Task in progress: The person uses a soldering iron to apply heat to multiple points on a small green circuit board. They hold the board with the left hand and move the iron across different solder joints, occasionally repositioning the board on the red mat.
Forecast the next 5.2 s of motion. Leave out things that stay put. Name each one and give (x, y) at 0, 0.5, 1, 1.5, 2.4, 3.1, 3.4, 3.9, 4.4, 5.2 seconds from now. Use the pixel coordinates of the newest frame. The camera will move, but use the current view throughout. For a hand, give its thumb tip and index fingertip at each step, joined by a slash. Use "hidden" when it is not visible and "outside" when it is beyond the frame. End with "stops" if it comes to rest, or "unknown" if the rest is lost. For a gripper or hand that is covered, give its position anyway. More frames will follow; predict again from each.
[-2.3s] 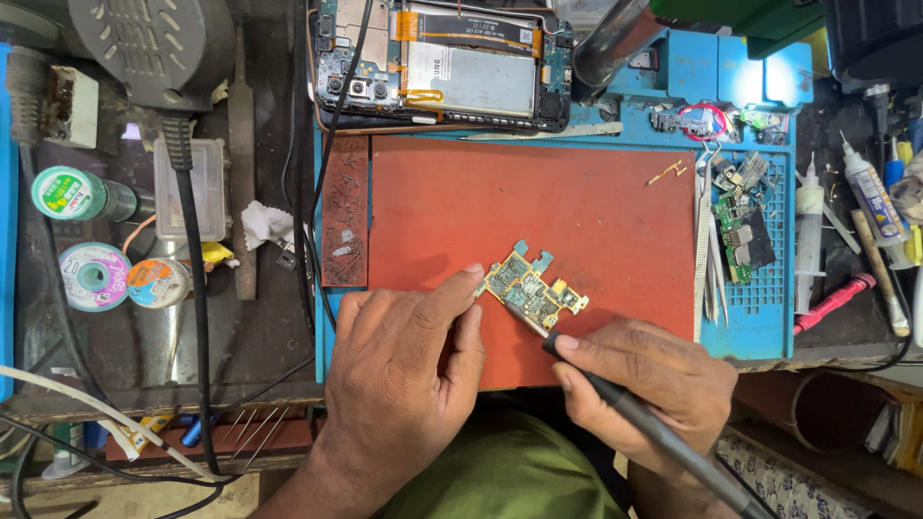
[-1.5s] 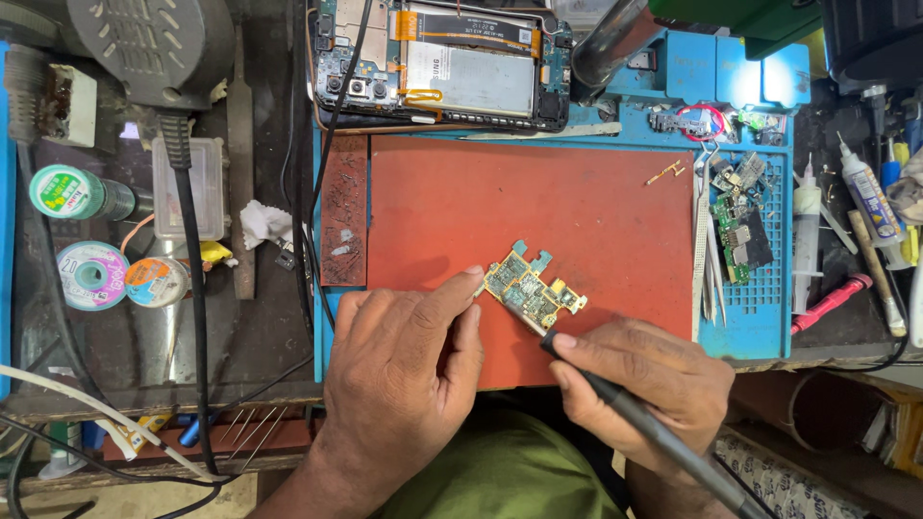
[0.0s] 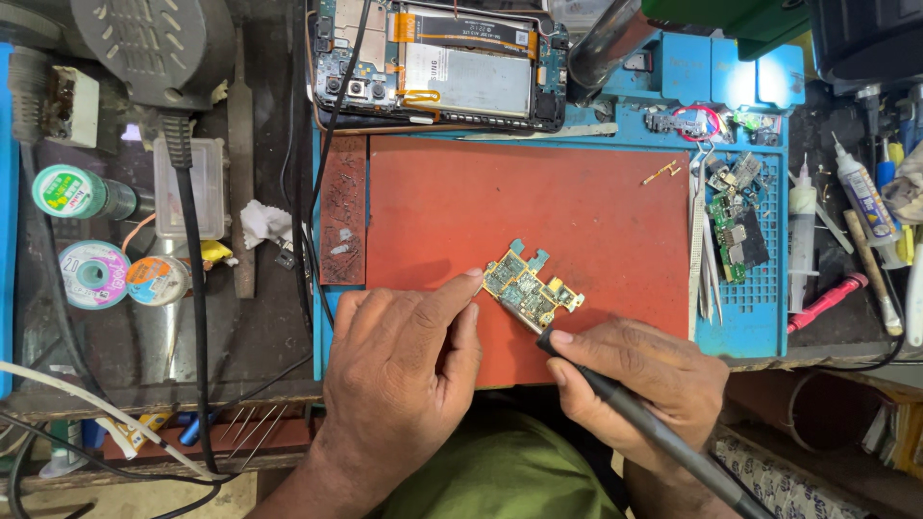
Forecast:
small green circuit board: (526, 291) (529, 293) (527, 300) (526, 313) (836, 408) (767, 515) (662, 455) (593, 323) (562, 336) (594, 354)
black soldering iron: (627, 408) (639, 408) (670, 407) (659, 416) outside outside outside (766, 413) outside outside
left hand: (470, 313)/(473, 275) (473, 315)/(475, 278) (488, 346)/(504, 307) (495, 357)/(502, 328) outside/(625, 445) outside outside (549, 344)/(572, 257) (522, 363)/(517, 264) (527, 375)/(564, 285)
right hand: (554, 358)/(568, 325) (558, 358)/(572, 324) (606, 354)/(618, 328) (582, 365)/(604, 322) (835, 452)/outside outside/(851, 512) (792, 507)/(828, 420) (770, 394)/(732, 379) outside (863, 116)/(878, 120)

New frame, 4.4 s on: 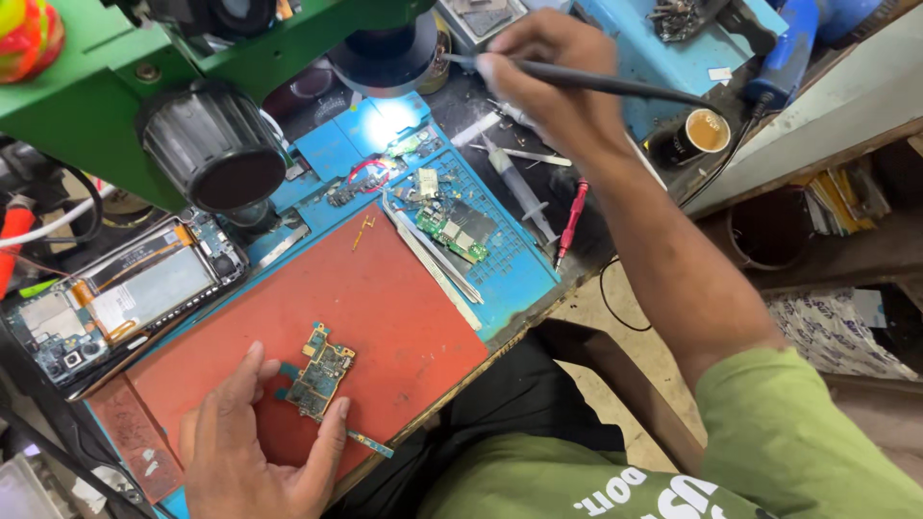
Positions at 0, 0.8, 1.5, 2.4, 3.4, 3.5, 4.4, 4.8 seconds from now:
small green circuit board: (319, 378) (308, 385) (290, 394) (305, 385) (281, 362) stops
black soldering iron: (591, 81) (521, 33) (607, 92) (584, 318) (437, 397) (431, 398) (429, 385) (427, 398)
left hand: (340, 412)/(251, 349) (315, 428)/(257, 350) (331, 425)/(248, 351) (334, 425)/(271, 337) (317, 406)/(243, 312) (316, 404)/(243, 310) (312, 401)/(241, 311) (305, 406)/(237, 312)
right hand: (491, 63)/(494, 56) (448, 54)/(461, 48) (559, 58)/(556, 84) (563, 305)/(537, 290) (393, 383)/(380, 365) (389, 386)/(376, 368) (386, 386)/(379, 355) (378, 388)/(372, 367)

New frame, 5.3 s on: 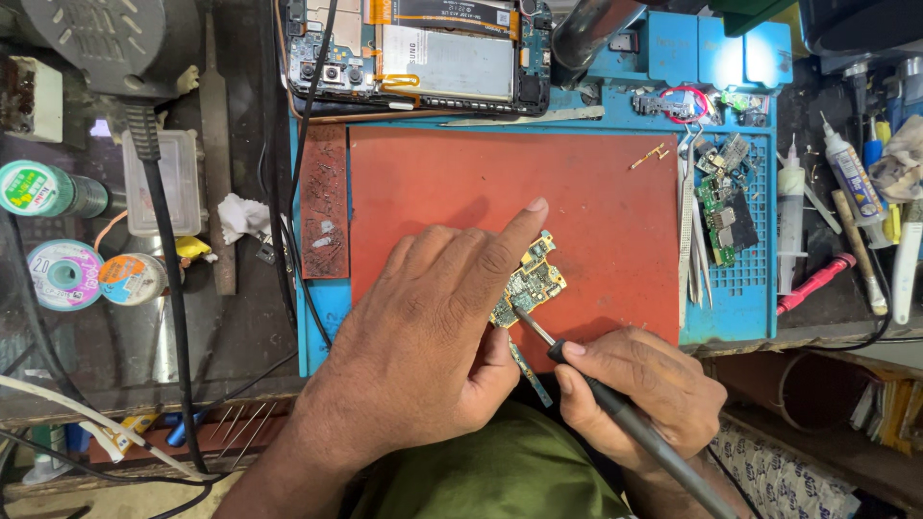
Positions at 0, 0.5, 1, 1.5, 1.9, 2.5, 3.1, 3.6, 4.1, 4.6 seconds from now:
black soldering iron: (627, 418) (631, 418) (628, 417) (633, 414) (631, 415) (639, 415) (697, 417) (690, 422) (664, 417) (648, 412)
left hand: (495, 337)/(530, 198) (499, 337)/(534, 199) (504, 335)/(536, 198) (502, 336)/(536, 198) (501, 338)/(534, 198) (500, 340)/(533, 199) (495, 353)/(552, 214) (527, 350)/(538, 212) (534, 347)/(528, 206) (535, 346)/(539, 215)
right hand: (559, 362)/(576, 339) (558, 360)/(577, 340) (560, 361)/(578, 341) (564, 357)/(582, 336) (565, 358)/(583, 337) (566, 357)/(583, 334) (618, 367)/(641, 332) (613, 359)/(638, 339) (591, 353)/(610, 334) (571, 353)/(595, 337)

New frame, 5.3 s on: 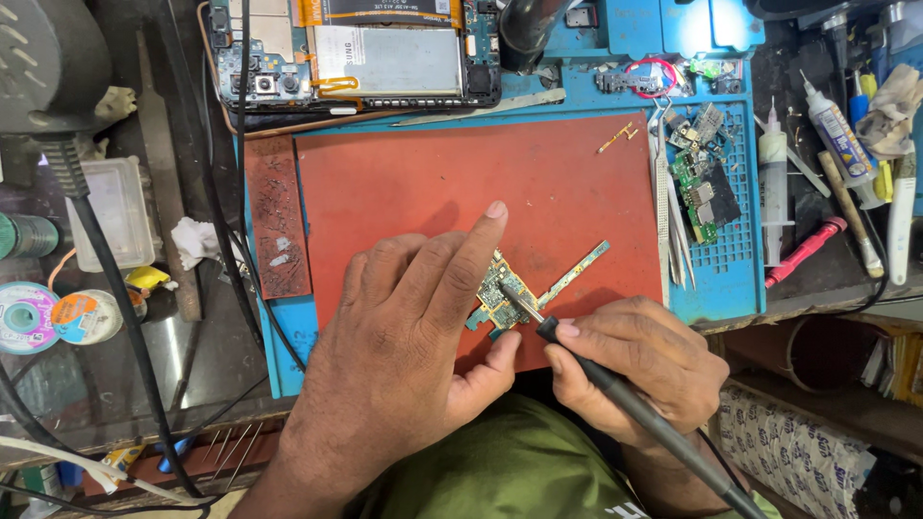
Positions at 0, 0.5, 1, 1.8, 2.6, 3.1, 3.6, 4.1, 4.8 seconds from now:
small green circuit board: (502, 294) (500, 293) (501, 292) (494, 314) (499, 306) stops
black soldering iron: (627, 399) (634, 396) (631, 395) (671, 394) (667, 395) stops
left hand: (510, 341)/(494, 207) (510, 341)/(491, 204) (512, 341)/(494, 204) (465, 347)/(512, 216) (463, 345)/(515, 212) stops
right hand: (549, 345)/(571, 322) (557, 337)/(577, 315) (554, 335)/(576, 317) (577, 364)/(590, 333) stops

